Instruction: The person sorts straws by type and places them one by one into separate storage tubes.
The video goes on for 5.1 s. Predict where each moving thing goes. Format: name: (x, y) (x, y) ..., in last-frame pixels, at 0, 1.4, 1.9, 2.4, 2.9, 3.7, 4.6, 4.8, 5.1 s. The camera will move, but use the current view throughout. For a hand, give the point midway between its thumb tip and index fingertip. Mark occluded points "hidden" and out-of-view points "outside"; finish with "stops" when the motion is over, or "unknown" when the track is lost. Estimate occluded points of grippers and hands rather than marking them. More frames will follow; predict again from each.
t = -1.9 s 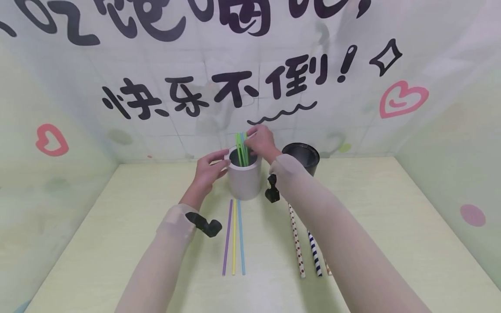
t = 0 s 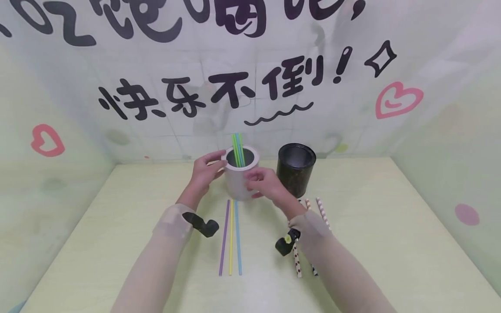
blue plastic straw: (238, 237) (238, 237) (238, 237) (241, 237) (246, 229) (257, 204) (259, 120) (254, 119) (250, 137)
right hand: (238, 180) (229, 208) (229, 209) (230, 208) (236, 197) (250, 171) (258, 94) (252, 93) (244, 112)

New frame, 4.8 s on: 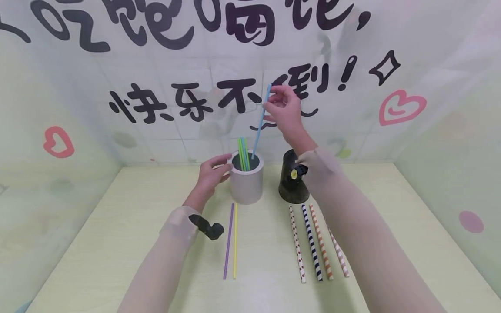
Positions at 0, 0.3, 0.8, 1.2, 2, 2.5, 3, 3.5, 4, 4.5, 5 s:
blue plastic straw: (261, 123) (256, 141) (256, 155) (253, 162) (249, 164) stops
right hand: (259, 99) (250, 117) (248, 138) (247, 145) (246, 148) (248, 166) (237, 193) (231, 210) stops

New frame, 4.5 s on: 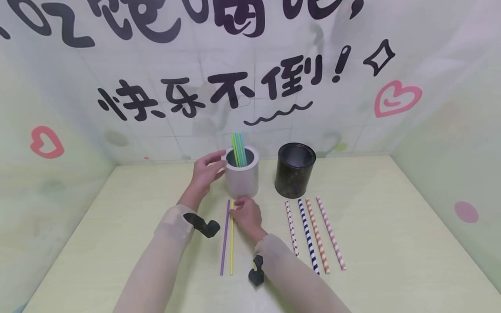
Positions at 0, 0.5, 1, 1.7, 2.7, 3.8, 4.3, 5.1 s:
yellow plastic straw: (232, 237) (235, 237) (236, 237) (243, 222) (254, 164) (244, 133) (250, 157) (246, 159)
right hand: (225, 208) (226, 209) (229, 212) (234, 190) (244, 134) (233, 112) (244, 142) (241, 142)

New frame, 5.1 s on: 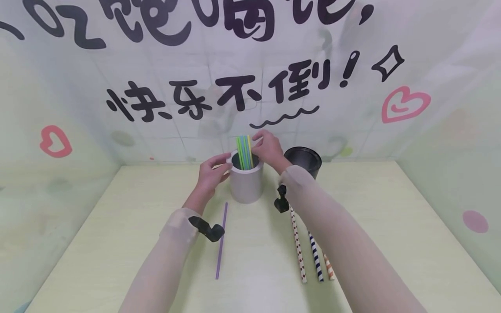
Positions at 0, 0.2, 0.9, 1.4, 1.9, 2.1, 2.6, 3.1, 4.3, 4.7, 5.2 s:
purple plastic straw: (222, 241) (222, 241) (222, 241) (222, 241) (222, 241) (222, 241) (222, 241) (222, 239) (240, 230) (252, 216) (268, 182)
right hand: (247, 145) (248, 145) (250, 177) (241, 190) (232, 199) (227, 205) (220, 210) (218, 212) (230, 201) (243, 187) (257, 155)

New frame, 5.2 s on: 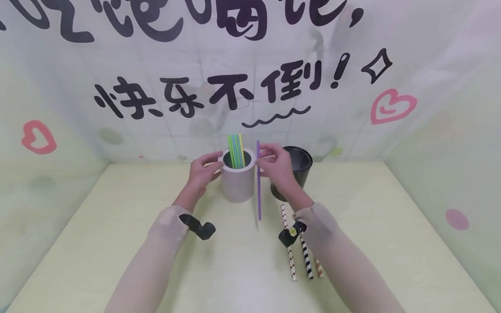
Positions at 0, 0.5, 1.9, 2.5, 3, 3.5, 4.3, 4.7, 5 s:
purple plastic straw: (259, 181) (256, 135) (249, 157) (247, 160) stops
left hand: (215, 159) (215, 158) (215, 158) (215, 158) (215, 158) (219, 151) (278, 150) (278, 155) (277, 157)
right hand: (249, 154) (248, 108) (241, 141) (240, 145) (242, 143) (261, 145) (306, 159) (315, 171) (315, 179)

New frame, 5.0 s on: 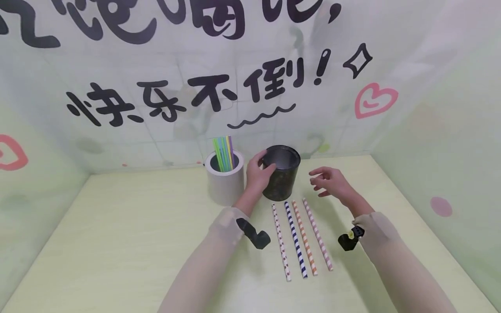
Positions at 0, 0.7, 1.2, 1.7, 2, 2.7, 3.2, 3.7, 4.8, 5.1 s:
pink striped paper straw: (317, 234) (317, 234) (315, 234) (314, 232) (317, 233) (321, 216) (315, 159) (303, 124) (276, 158) (274, 161)
right hand: (303, 177) (301, 203) (298, 205) (299, 205) (300, 205) (308, 185) (310, 129) (303, 95) (269, 142) (267, 146)

